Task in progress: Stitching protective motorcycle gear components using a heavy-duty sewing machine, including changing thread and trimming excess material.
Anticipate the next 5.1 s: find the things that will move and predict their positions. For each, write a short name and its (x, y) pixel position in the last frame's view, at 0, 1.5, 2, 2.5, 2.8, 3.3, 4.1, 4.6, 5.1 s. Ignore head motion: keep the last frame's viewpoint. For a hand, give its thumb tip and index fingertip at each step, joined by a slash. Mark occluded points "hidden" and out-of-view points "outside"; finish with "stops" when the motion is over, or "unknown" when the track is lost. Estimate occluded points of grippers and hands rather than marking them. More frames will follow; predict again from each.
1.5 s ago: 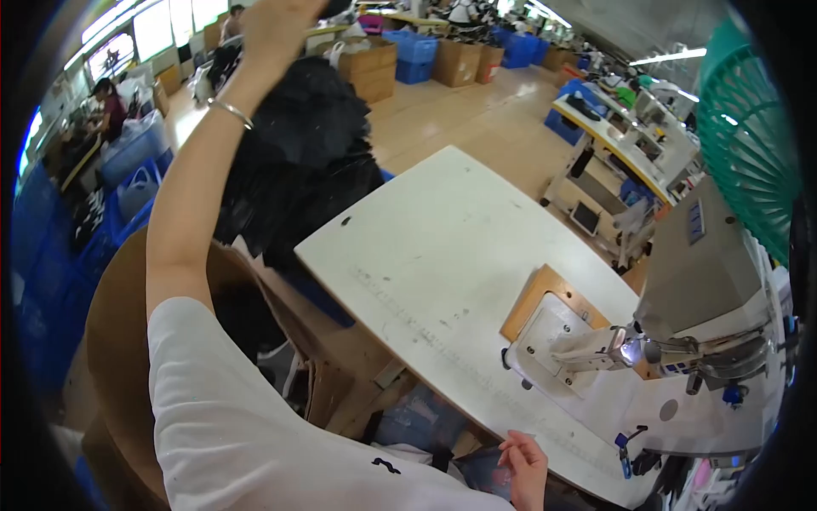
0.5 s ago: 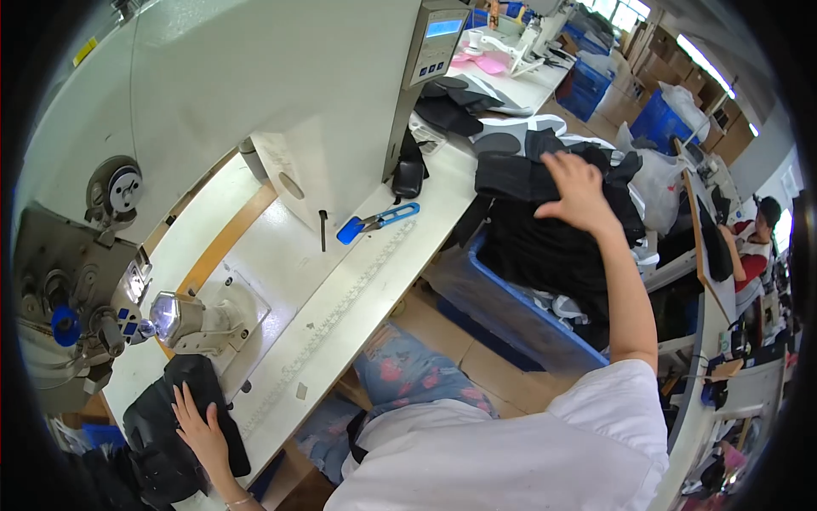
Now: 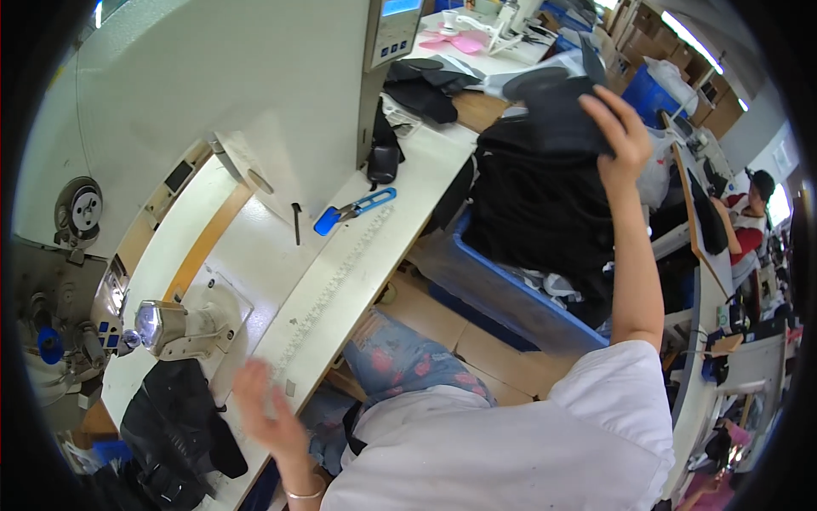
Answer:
black boot lining with gray-white sole: (559, 112) (447, 315) (423, 319) (347, 374) (351, 376) (372, 371) (429, 354) (416, 321) (346, 324)
black boot lining with gray-white sole: hidden (524, 180) (536, 213) (525, 249) (558, 234) (581, 144) (585, 161) (575, 174) (557, 197)
left hand: (264, 387)/(253, 370) (421, 282)/(419, 296) (381, 314)/(388, 307) (264, 385)/(264, 366) (276, 405)/(271, 381) (295, 392)/(298, 374) (350, 355)/(346, 332) (365, 368)/(340, 343) (299, 358)/(290, 343)
right hand: (601, 129)/(584, 101) (532, 208)/(527, 181) (458, 220)/(486, 215) (554, 231)/(569, 223) (615, 198)/(620, 183) (615, 150)/(625, 150) (625, 147)/(624, 126) (307, 302)/(302, 292) (233, 327)/(232, 321)

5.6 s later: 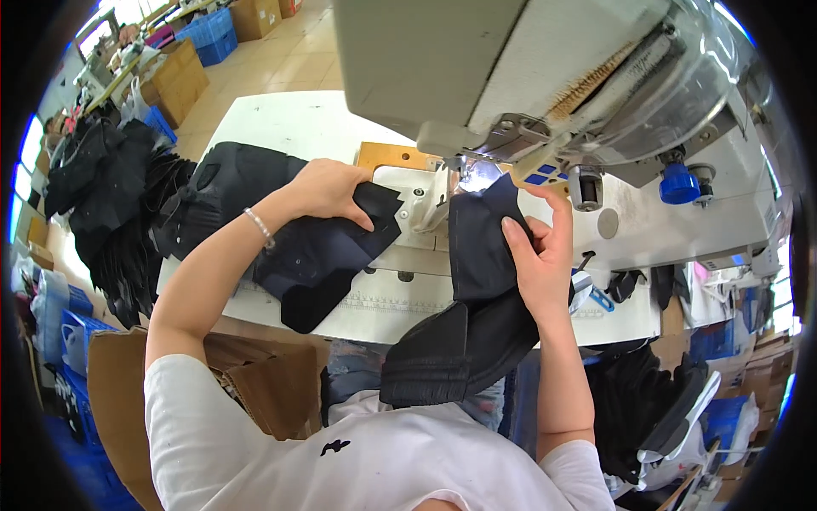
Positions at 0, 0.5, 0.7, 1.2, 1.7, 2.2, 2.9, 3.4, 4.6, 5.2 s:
black molded armor panel: (283, 233) (318, 284) (323, 280) (336, 270) (340, 268) (342, 271) (347, 277) (361, 283) (343, 276) (344, 261)
black boot lining with gray-white sole: (479, 300) (478, 292) (478, 294) (478, 285) (478, 285) (480, 279) (488, 276) (501, 270) (499, 285) (500, 265)
left hand: (366, 229)/(363, 185) (398, 207)/(385, 175) (410, 198)/(377, 173) (424, 192)/(382, 129) (417, 190)/(395, 140) (425, 187)/(384, 153) (426, 192)/(363, 170) (422, 188)/(372, 183) (432, 179)/(420, 164) (431, 166)/(416, 151)
right hand: (514, 222)/(524, 195) (503, 214)/(497, 193) (503, 217)/(500, 195) (503, 211)/(503, 189) (505, 213)/(503, 194) (508, 204)/(505, 192) (509, 204)/(506, 185) (515, 194)/(510, 183) (517, 197)/(521, 203) (523, 193)/(529, 202)

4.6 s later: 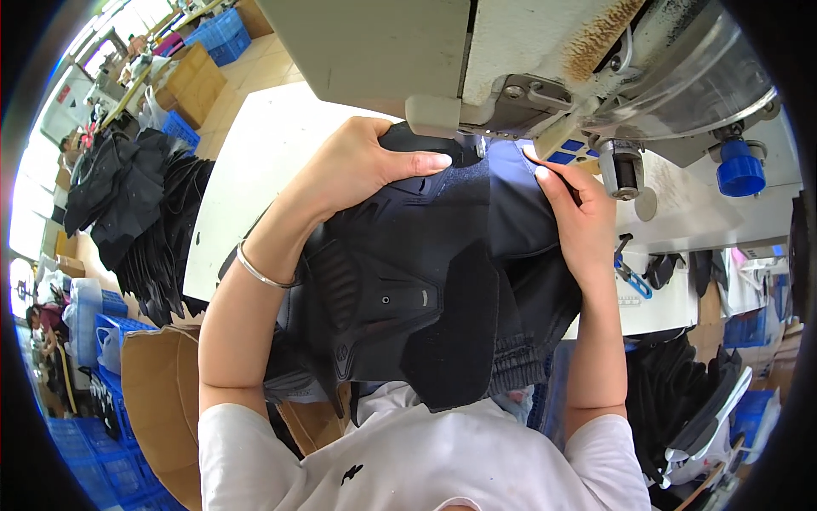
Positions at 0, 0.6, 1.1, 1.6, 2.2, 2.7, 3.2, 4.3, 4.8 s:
black molded armor panel: (357, 271) (358, 255) (361, 258) (362, 251) (363, 247) (362, 238) (348, 221) (345, 216) (331, 220)
black boot lining with gray-white sole: (527, 275) (528, 252) (532, 250) (535, 236) (535, 231) (538, 223) (539, 220) (571, 216) (560, 229)
left hand: (445, 162)/(433, 146) (443, 147)/(429, 132) (445, 153)/(428, 137) (451, 141)/(439, 114) (440, 130)/(431, 107) (433, 124)/(422, 97) (425, 104)/(418, 75) (479, 284)/(475, 267) (423, 264)/(449, 228)
right hand: (543, 176)/(548, 183) (550, 171)/(558, 181) (550, 166)/(559, 177) (549, 166)/(549, 164) (541, 168)/(556, 151) (546, 158)/(546, 150) (523, 313)/(491, 284) (550, 257)/(539, 225) (490, 266)/(512, 238)

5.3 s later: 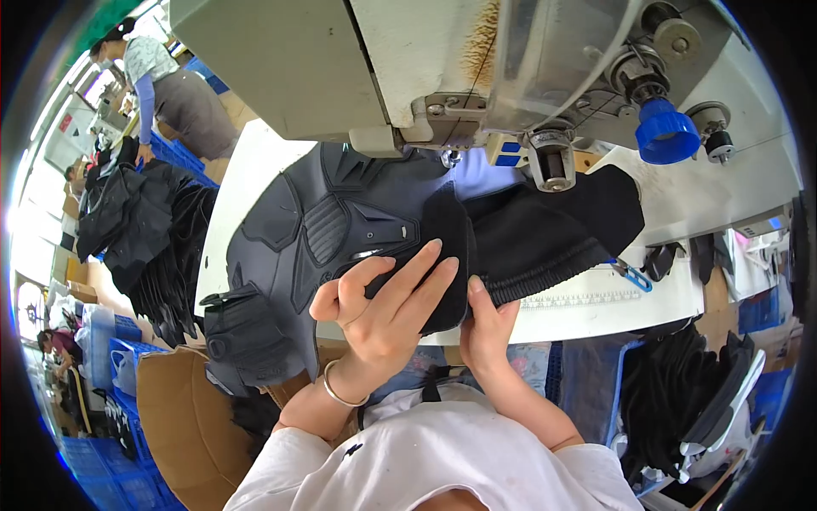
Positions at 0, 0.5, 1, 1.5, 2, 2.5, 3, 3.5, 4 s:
black molded armor panel: (325, 243) (320, 251) (324, 249) (328, 251) (280, 230) (319, 217) (315, 225) (312, 194) (291, 164)
black boot lining with gray-white sole: (543, 236) (550, 228) (556, 215) (555, 210) (553, 223) (540, 224) (546, 218) (541, 225) (522, 232)
left hand: (428, 291)/(435, 262) (442, 294)/(447, 261) (452, 286)/(456, 260) (459, 277)/(462, 251) (415, 247)/(435, 209) (420, 266)/(431, 234) (437, 265)/(444, 247) (421, 255)/(435, 233) (392, 227)/(410, 201)
right hand: (468, 278)/(488, 252) (472, 278)/(489, 252) (486, 266)/(500, 243) (493, 257)/(502, 237) (464, 258)/(483, 235) (457, 257)/(474, 233) (463, 259)/(470, 238) (448, 253)/(458, 231) (422, 245)/(429, 223)

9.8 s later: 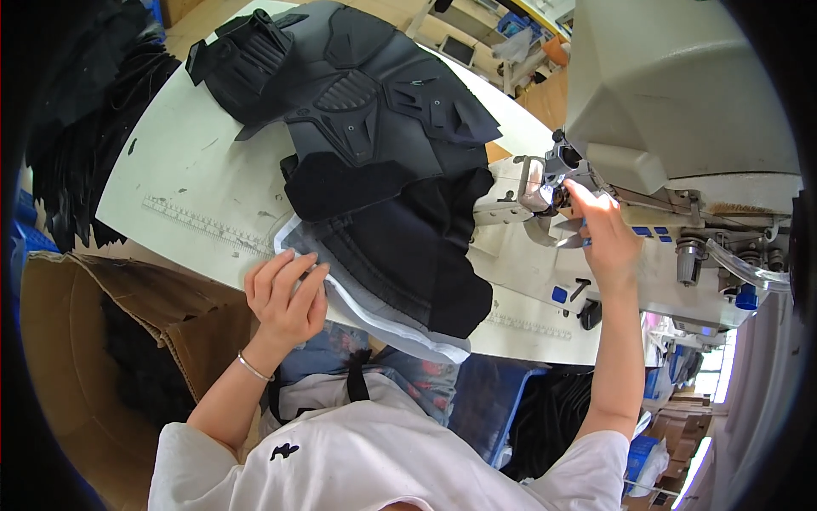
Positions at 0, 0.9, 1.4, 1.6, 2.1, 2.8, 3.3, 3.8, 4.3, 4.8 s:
blue thread snips: (572, 217) (576, 324) (694, 312) (702, 356) (697, 359) (702, 368) (714, 334) (687, 321) (681, 322) (711, 318)
empty gold bobbin: hidden hidden hidden (650, 313) (730, 310) (738, 293) stops
silver bobbin with black thread: hidden hidden (697, 250) (690, 260) (670, 286) (639, 320) (580, 360) (592, 325) (619, 318) (659, 302)
left hand: (314, 282)/(323, 265) (528, 329)/(555, 309) (511, 298)/(516, 290) (631, 306)/(626, 296) (697, 278)/(688, 282) (648, 329)/(662, 319) (579, 375)/(600, 366) (598, 339)/(616, 326) (635, 333)/(642, 317) (679, 333)/(691, 304)
right hand: (582, 207)/(564, 184) (556, 308)/(549, 300) (702, 266)/(730, 267) (696, 311)/(713, 311) (695, 297)/(725, 293) (702, 331)/(708, 307) (704, 281)/(708, 286) (693, 272)/(696, 274) (686, 279)/(700, 280) (697, 288)/(715, 291)

